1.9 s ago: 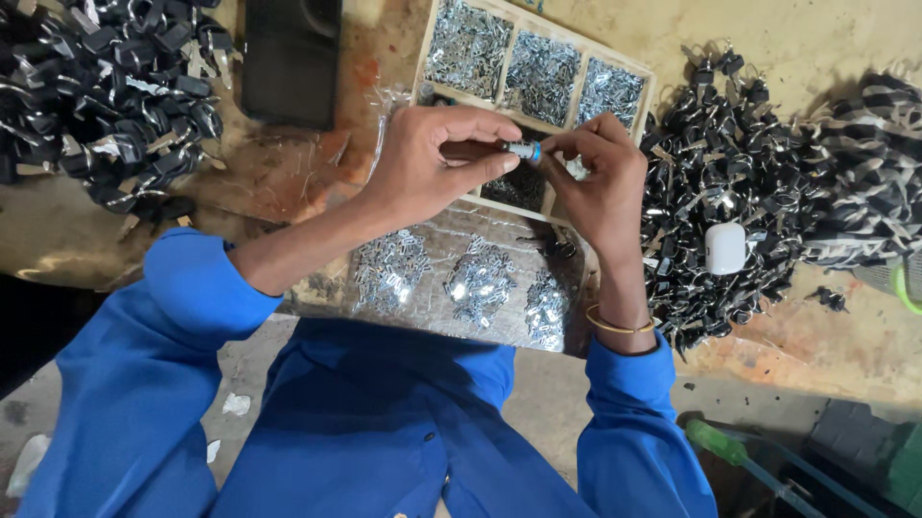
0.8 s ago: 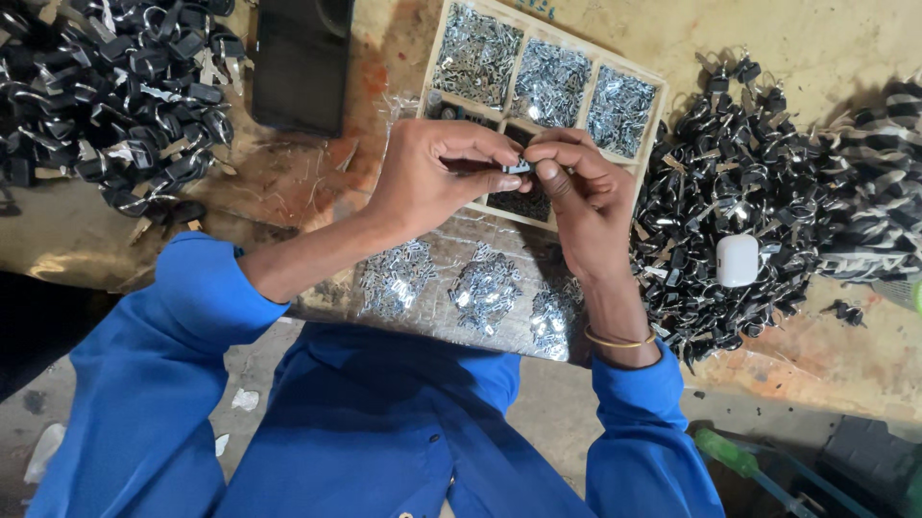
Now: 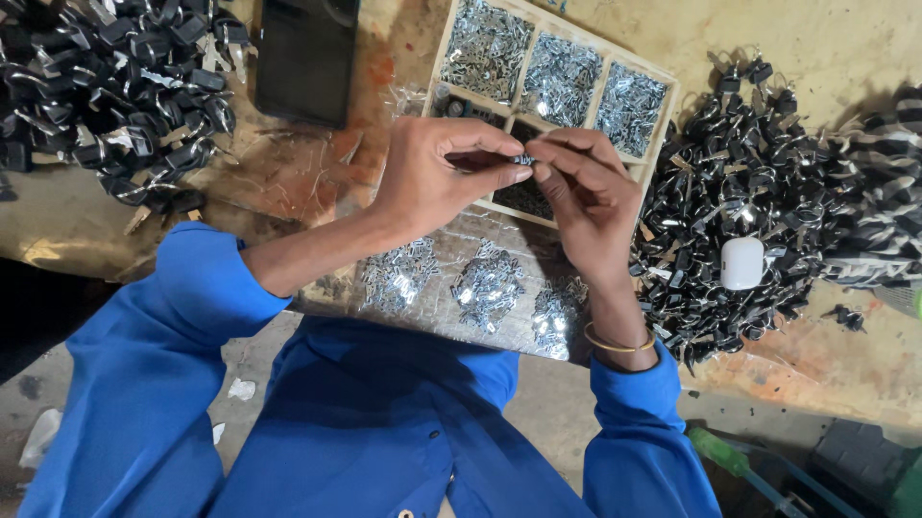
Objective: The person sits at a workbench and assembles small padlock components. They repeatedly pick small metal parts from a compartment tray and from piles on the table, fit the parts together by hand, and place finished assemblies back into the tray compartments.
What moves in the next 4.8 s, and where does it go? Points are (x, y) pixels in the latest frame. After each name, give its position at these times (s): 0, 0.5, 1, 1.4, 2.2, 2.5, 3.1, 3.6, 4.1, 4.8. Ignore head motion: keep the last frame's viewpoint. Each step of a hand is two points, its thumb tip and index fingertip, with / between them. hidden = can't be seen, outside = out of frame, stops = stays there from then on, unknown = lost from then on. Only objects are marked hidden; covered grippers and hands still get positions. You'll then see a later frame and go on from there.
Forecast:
right hand: (534, 170)/(533, 146) (543, 166)/(555, 160) (531, 177)/(544, 159) (558, 152)/(567, 149) (548, 159)/(544, 149) (539, 165)/(536, 153) (530, 183)/(548, 175) (552, 157)/(551, 152) (550, 159)/(546, 150) (545, 161)/(543, 150)

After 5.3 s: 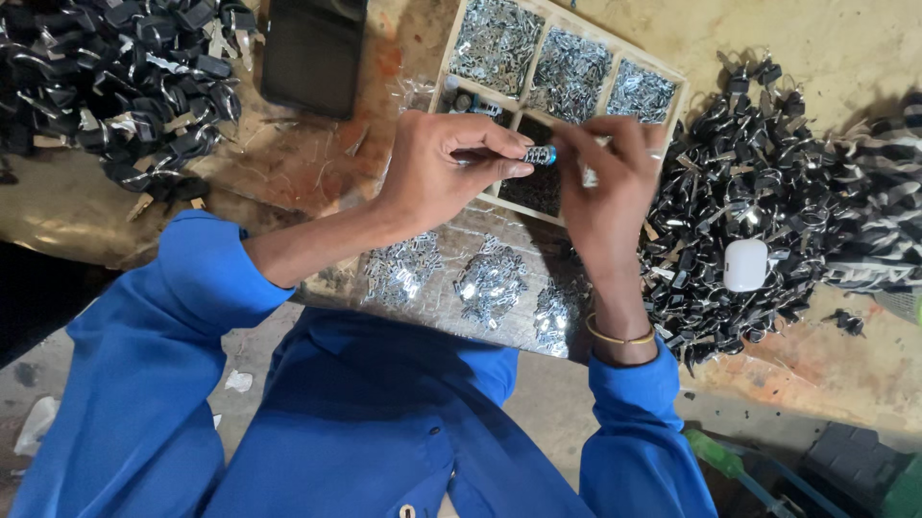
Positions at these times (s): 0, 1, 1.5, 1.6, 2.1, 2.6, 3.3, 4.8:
lock cylinder with blue end: (539, 155) (532, 160) (524, 165) (527, 163) (534, 160) (535, 169) (440, 345) (453, 349)
left hand: (523, 166)/(522, 149) (525, 171)/(525, 154) (524, 173)/(524, 156) (523, 172)/(523, 155) (521, 169)/(522, 152) (522, 177)/(518, 159) (425, 356)/(419, 342) (442, 363)/(439, 349)
right hand: (561, 144)/(559, 125) (549, 155)/(552, 145) (539, 166)/(543, 154) (541, 167)/(544, 155) (581, 222)/(590, 207) (531, 315)/(551, 312) (469, 368)/(482, 348) (520, 350)/(531, 339)

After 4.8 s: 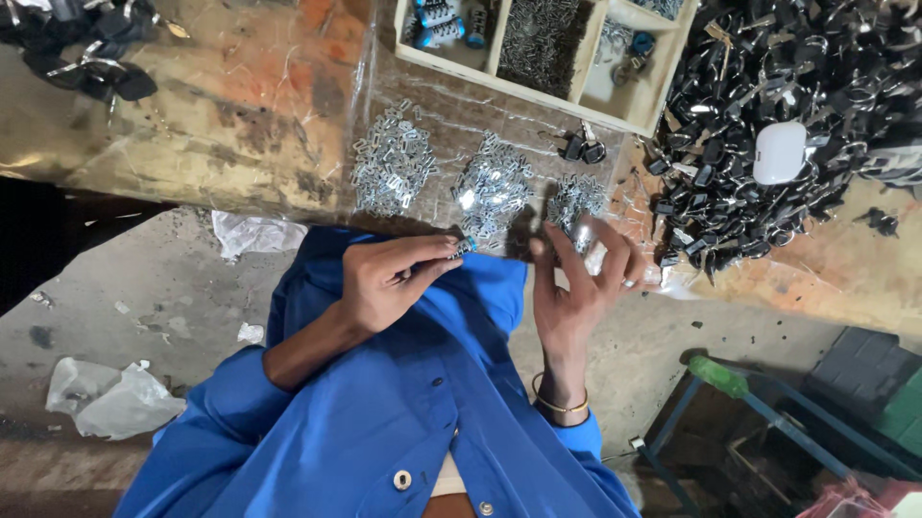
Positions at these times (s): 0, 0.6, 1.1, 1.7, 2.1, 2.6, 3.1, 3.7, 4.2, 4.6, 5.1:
lock cylinder with blue end: (462, 246) (458, 246) (458, 245) (459, 244) (460, 244) (451, 241) (387, 221) (452, 242) (454, 244) (454, 249) (449, 239)
left hand: (452, 263)/(447, 246) (448, 261)/(441, 242) (449, 262)/(440, 243) (451, 260)/(441, 240) (447, 259)/(444, 240) (439, 258)/(435, 240) (379, 242)/(366, 227) (444, 258)/(437, 238) (440, 260)/(440, 247) (444, 264)/(438, 243) (439, 256)/(432, 239)
right hand: (535, 246)/(547, 230) (511, 263)/(520, 250) (506, 269)/(542, 231) (497, 261)/(500, 252) (466, 256)/(486, 248) (458, 256)/(458, 238) (427, 248)/(426, 235) (479, 246)/(488, 236) (461, 261)/(475, 251) (519, 243)/(535, 220) (508, 271)/(508, 265)

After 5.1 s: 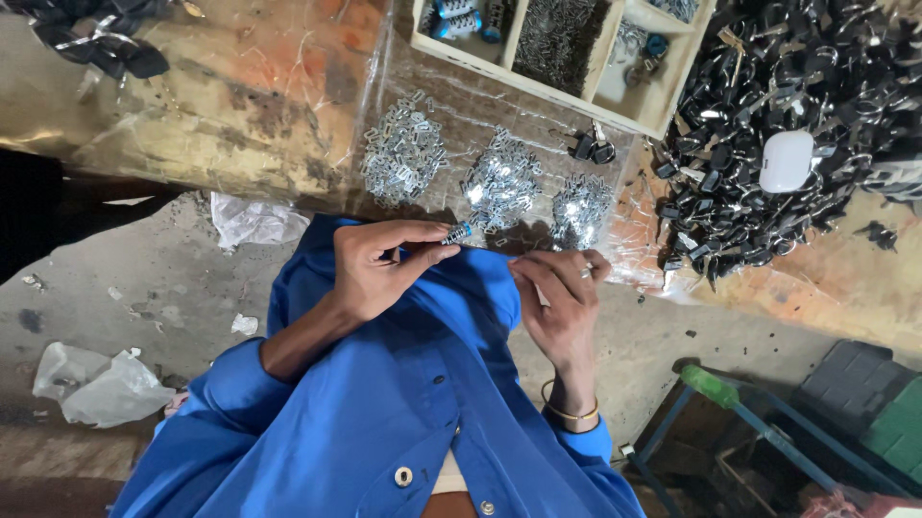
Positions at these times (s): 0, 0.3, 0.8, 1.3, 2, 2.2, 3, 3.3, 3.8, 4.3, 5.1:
lock cylinder with blue end: (457, 233) (459, 230) (460, 230) (397, 214) (432, 220) (420, 218) (434, 216) (436, 218) (462, 242) (465, 243) (451, 235)
black-headed keys on a ring: (594, 148) (594, 148) (594, 148) (594, 148) (594, 148) (594, 148) (594, 148) (594, 148) (594, 148) (603, 154) (524, 239)
left hand: (446, 250)/(439, 232) (450, 247)/(441, 227) (444, 248)/(443, 236) (389, 230)/(379, 216) (412, 244)/(414, 230) (408, 234)/(400, 220) (429, 234)/(417, 215) (416, 240)/(423, 226) (445, 256)/(444, 245) (464, 253)/(466, 217) (451, 241)/(450, 218)
right hand: (515, 267)/(515, 261) (487, 246)/(491, 243) (461, 251)/(471, 242) (436, 245)/(432, 235) (432, 242)/(441, 220) (443, 217)/(440, 196) (457, 238)/(452, 222) (443, 240)/(457, 214) (455, 260)/(474, 213) (577, 161)/(602, 141) (507, 248)/(516, 224)

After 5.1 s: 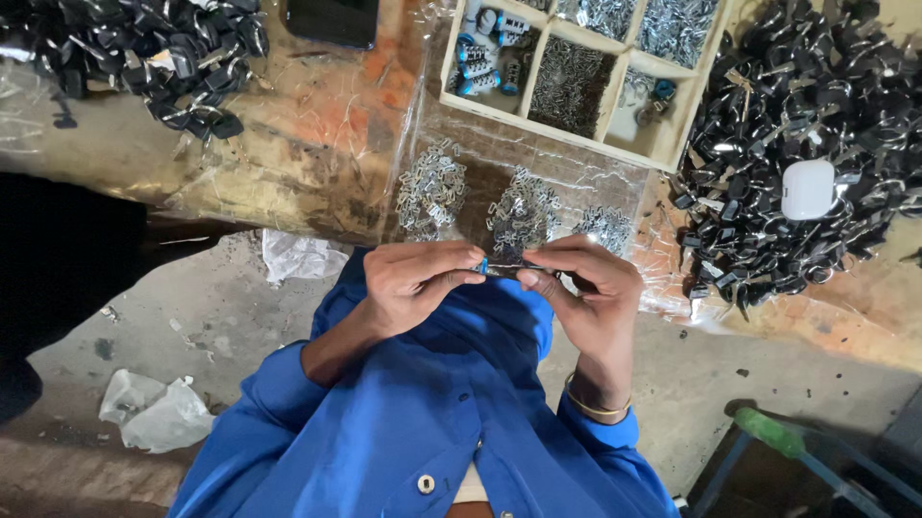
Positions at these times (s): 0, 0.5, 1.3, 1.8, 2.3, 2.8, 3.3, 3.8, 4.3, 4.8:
lock cylinder with blue end: (474, 266) (537, 417) hidden hidden hidden hidden hidden hidden hidden hidden
black-headed keys on a ring: hidden hidden (704, 275) (624, 221) (616, 180) stops
left hand: (475, 272)/(473, 251) (469, 338)/(464, 309) (463, 275)/(455, 250) (479, 102)/(480, 85) (516, 86)/(503, 61) (573, 54)/(578, 23) (575, 59)/(576, 31) (573, 74)/(578, 46) stops
right hand: (527, 278)/(534, 256) (557, 412)/(552, 406) (708, 287)/(722, 287) (626, 234)/(656, 224) (596, 175)/(608, 156) (581, 98)/(593, 89) (607, 58)/(614, 41) (601, 56)/(605, 40) (597, 57)/(600, 43) (595, 64)/(594, 42)

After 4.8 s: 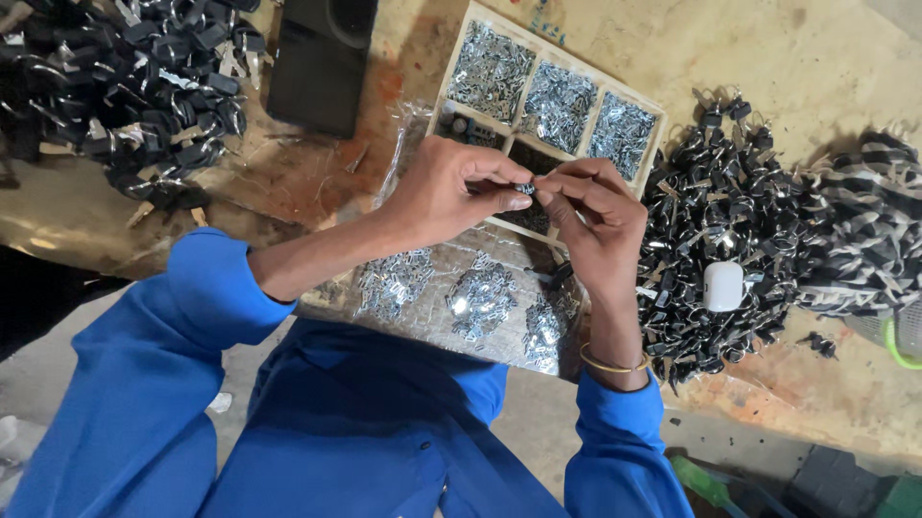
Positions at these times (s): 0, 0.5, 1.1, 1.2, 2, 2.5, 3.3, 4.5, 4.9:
right hand: (541, 194)/(541, 179) (542, 186)/(541, 173) (537, 193)/(538, 175) (536, 193)/(541, 174) (563, 178)/(562, 155) (558, 173)/(573, 176) (533, 190)/(542, 182) stops

